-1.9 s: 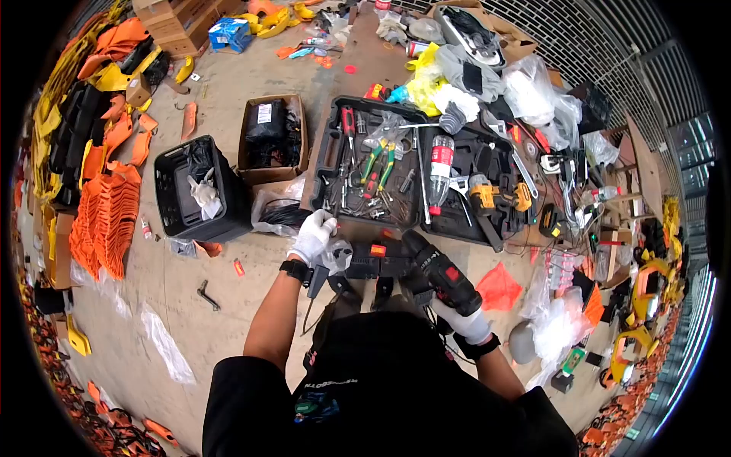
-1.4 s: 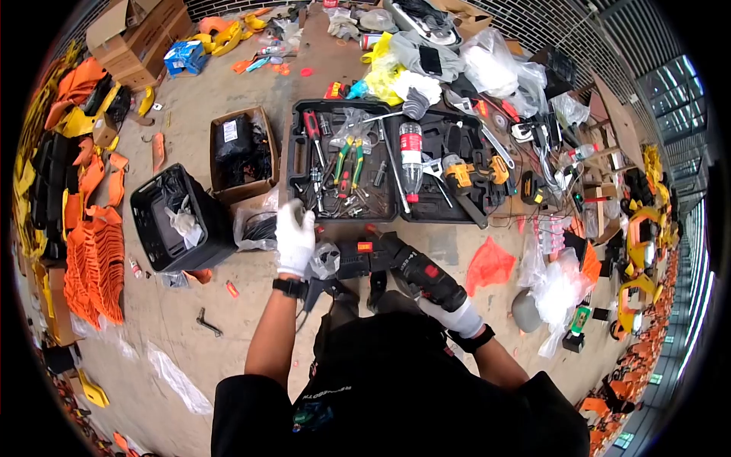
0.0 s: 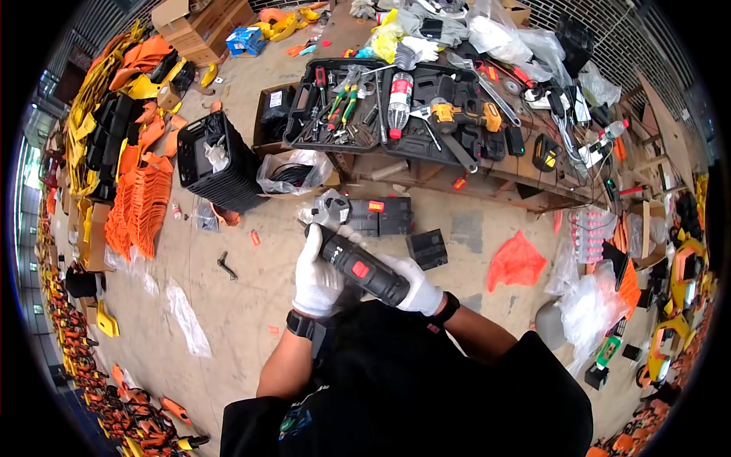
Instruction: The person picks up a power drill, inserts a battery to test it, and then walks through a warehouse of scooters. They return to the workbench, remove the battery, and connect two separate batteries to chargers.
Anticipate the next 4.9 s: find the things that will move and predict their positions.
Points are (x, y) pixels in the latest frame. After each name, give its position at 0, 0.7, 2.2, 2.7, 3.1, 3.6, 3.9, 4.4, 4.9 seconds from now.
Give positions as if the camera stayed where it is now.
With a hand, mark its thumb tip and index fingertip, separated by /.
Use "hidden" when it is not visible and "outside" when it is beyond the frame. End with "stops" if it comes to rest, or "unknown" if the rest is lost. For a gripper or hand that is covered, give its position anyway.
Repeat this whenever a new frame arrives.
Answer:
black cordless power drill: (359, 267) (304, 293) (171, 424) (195, 408) (211, 384) (219, 335) (222, 310) (223, 305) (218, 301)
left hand: (309, 224)/(333, 222) (258, 252)/(265, 253) (155, 428)/(156, 430) (188, 395)/(186, 398) (203, 365)/(201, 368) (212, 317)/(209, 320) (214, 291)/(212, 295) (216, 287)/(214, 290) (214, 284)/(213, 287)
right hand: (371, 289)/(367, 259) (322, 303)/(309, 280) (191, 424)/(188, 422) (220, 354)/(223, 346) (354, 233)/(354, 233) (384, 130)/(396, 126) (355, 82)/(350, 89) (353, 74)/(348, 79) (354, 72)/(347, 79)

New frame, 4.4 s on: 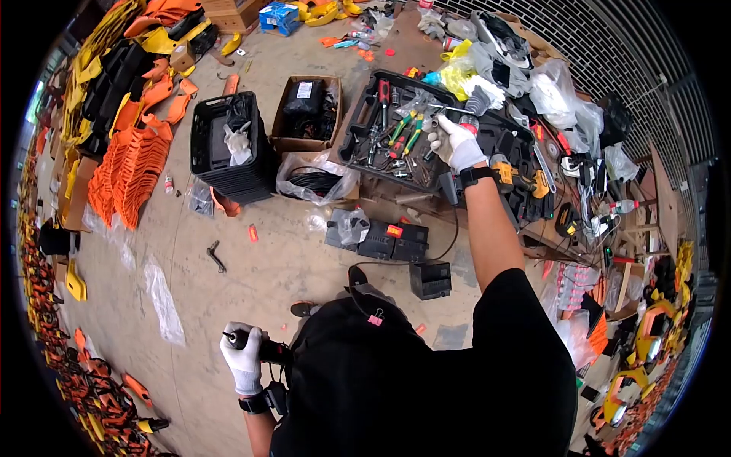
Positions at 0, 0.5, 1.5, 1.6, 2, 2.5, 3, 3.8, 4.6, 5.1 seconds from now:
black cordless power drill: (264, 348) (259, 345) (215, 285) (228, 272) (260, 257) (273, 258) (260, 264) (236, 251) (151, 308) (150, 358)
left hand: (255, 327)/(252, 330) (254, 325)/(252, 328) (155, 276)/(168, 277) (150, 278)/(167, 268) (185, 249)/(206, 237) (222, 252)/(225, 237) (216, 259)/(217, 241) (271, 289)/(251, 280) (157, 305)/(165, 311) (151, 348)/(162, 354)
right hand: (440, 111)/(432, 115) (443, 110)/(433, 115) (286, 312)/(258, 271) (263, 304)/(237, 270) (273, 291)/(256, 281) (294, 293)/(282, 281) (287, 300)/(263, 279) (237, 284)/(227, 266) (181, 353)/(187, 349) (158, 361)/(163, 359)

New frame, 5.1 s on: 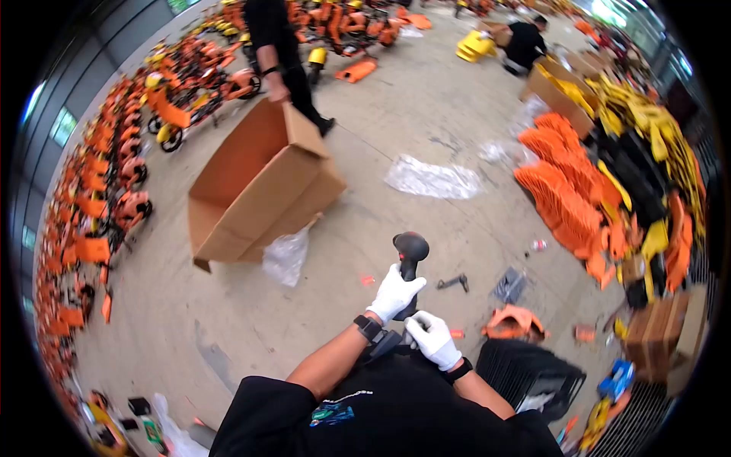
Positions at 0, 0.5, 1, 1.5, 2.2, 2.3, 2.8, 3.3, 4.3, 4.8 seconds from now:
black cordless power drill: (410, 251) (403, 219) (367, 128) (310, 73) (316, 51) (319, 51) (371, 52) (395, 40) (426, 75) (445, 35)
left hand: (423, 278)/(406, 271) (409, 248)/(383, 229) (357, 153)/(341, 137) (326, 108)/(329, 108) (334, 50)/(339, 60) (335, 56)/(338, 66) (341, 63)/(342, 64) (381, 30)/(384, 34) (393, 27)/(391, 27) (402, 14)/(399, 15)
right hand: (409, 319)/(407, 326) (400, 227)/(390, 226) (359, 140)/(354, 141) (298, 83)/(296, 83) (315, 61)/(314, 57) (317, 61)/(317, 58) (360, 57)/(366, 56) (390, 41)/(394, 44) (420, 72)/(422, 78) (443, 35)/(445, 38)

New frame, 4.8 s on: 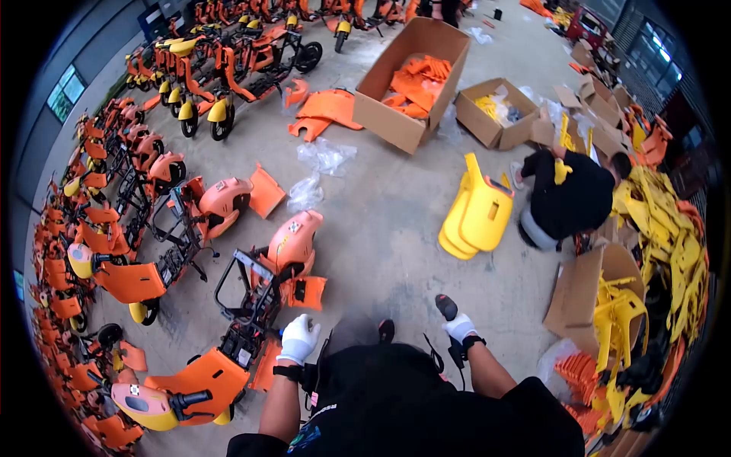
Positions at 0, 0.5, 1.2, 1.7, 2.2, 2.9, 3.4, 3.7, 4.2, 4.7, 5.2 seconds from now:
black cordless power drill: (447, 308) (379, 172) (375, 82) (381, 46) (390, 28) (435, 11) (469, 1) (474, 0) outside outside outside
left hand: (319, 322)/(311, 318) (333, 158)/(339, 163) (340, 74)/(345, 75) (356, 37)/(360, 41) (374, 21)/(381, 25) (423, 3)/(426, 9) outside/(461, 5) (464, 1)/(463, 4) outside outside (435, 1)/(441, 2)
right hand: (443, 322)/(449, 321) (391, 184)/(384, 167) (389, 78)/(382, 75) (390, 46)/(385, 45) (396, 30)/(394, 28) (435, 12)/(434, 12) (464, 1)/(464, 2) outside/(469, 1) outside outside outside

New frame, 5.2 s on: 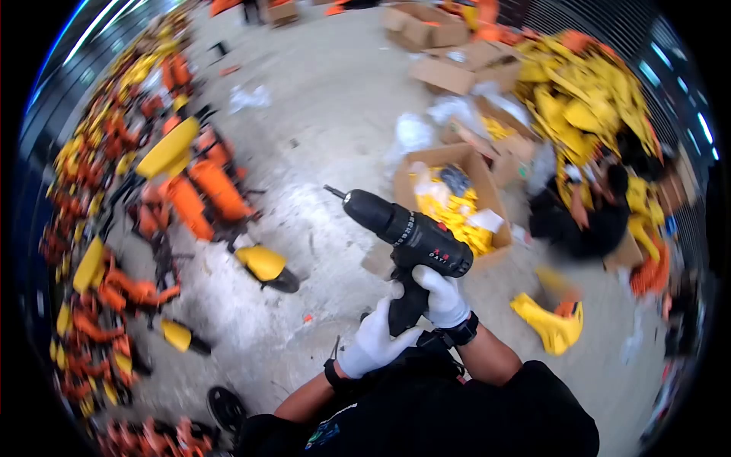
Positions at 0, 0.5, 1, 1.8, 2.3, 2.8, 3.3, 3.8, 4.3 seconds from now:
black cordless power drill: (415, 236) (594, 424) outside (619, 452) hidden hidden hidden hidden hidden
left hand: (419, 329)/(401, 290) (538, 449)/(554, 428) outside (613, 444)/(615, 441) unknown
right hand: (417, 269)/(398, 250) (585, 437)/(593, 423) outside (623, 445)/(624, 445) unknown

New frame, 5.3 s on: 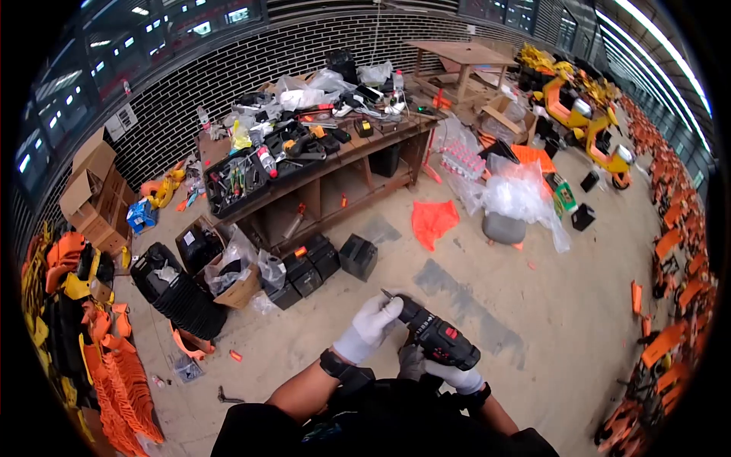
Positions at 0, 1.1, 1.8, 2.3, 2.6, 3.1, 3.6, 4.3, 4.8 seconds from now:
black cordless power drill: (436, 335) (433, 134) (407, 85) (395, 97) (392, 95) (395, 87) (395, 89) (399, 77) (398, 77)
left hand: (399, 299)/(413, 293) (407, 117)/(415, 126) (383, 72)/(387, 78) (361, 83)/(370, 87) (358, 82)/(366, 85) (362, 70)/(370, 76) (376, 78)/(371, 85) (404, 90)/(404, 101) (398, 90)/(402, 101)
right hand: (426, 360)/(425, 341) (435, 144)/(430, 137) (414, 97)/(406, 98) (406, 104)/(398, 103) (400, 100)/(392, 95) (402, 97)/(390, 92) (403, 97)/(391, 92) (399, 83)/(394, 81) (397, 83)/(390, 84)

